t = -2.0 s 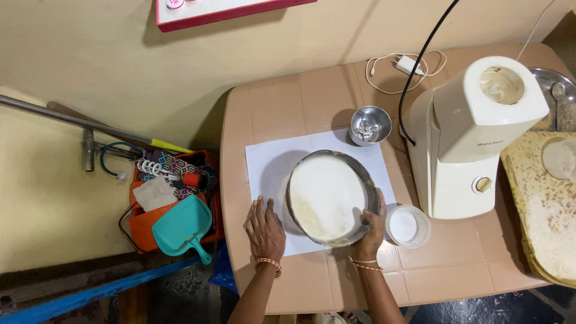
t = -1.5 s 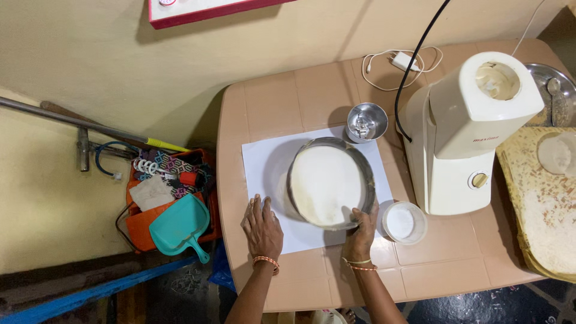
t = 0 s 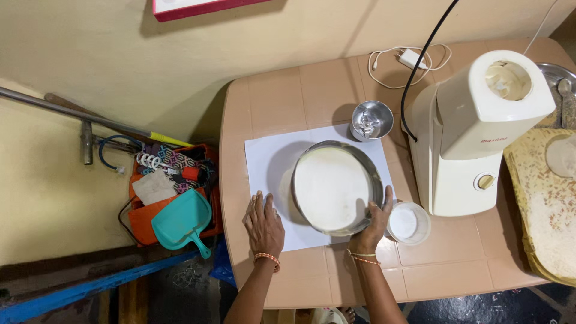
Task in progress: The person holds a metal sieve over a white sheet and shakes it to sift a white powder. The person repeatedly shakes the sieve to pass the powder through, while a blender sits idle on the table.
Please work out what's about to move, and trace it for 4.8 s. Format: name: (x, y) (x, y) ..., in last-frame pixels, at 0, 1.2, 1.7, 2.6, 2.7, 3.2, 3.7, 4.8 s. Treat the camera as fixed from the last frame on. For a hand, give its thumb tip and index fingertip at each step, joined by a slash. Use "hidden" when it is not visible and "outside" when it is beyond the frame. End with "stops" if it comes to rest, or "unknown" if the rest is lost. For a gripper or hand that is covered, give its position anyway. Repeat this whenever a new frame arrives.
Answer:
round metal sieve: (337, 188) (335, 196) (336, 181) (346, 181) (334, 181) (338, 190) (331, 182) (324, 194)
right hand: (369, 208)/(385, 189) (369, 212)/(382, 192) (366, 209)/(381, 190) (378, 206)/(377, 198) (365, 208)/(379, 189) (370, 208)/(385, 190) (361, 210)/(376, 189) (359, 206)/(372, 185)

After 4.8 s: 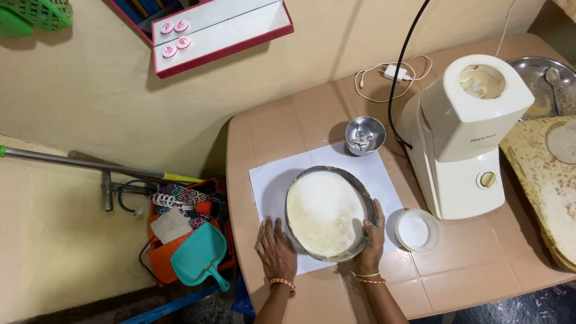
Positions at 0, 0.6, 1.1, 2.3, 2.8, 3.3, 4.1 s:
round metal sieve: (329, 213) (330, 208) (345, 204) (330, 212) (344, 198) (328, 211) (335, 216)
right hand: (365, 221)/(375, 200) (363, 225)/(375, 199) (377, 224)/(386, 205) (363, 222)/(374, 196) (374, 221)/(383, 203) (358, 237)/(371, 213) (347, 247)/(366, 230)

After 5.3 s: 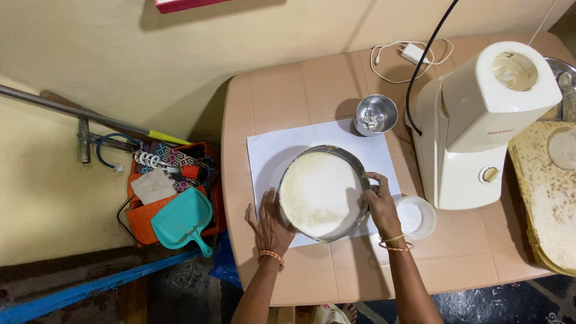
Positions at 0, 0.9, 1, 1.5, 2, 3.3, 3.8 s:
round metal sieve: (324, 193) (329, 179) (334, 176) (333, 183) (348, 178) (335, 190) (340, 173)
right hand: (366, 193)/(369, 176) (347, 210)/(376, 191) (351, 206)/(378, 190) (350, 211)/(378, 192) (358, 213)/(388, 200) (381, 193)/(388, 175) (366, 201)/(384, 181)

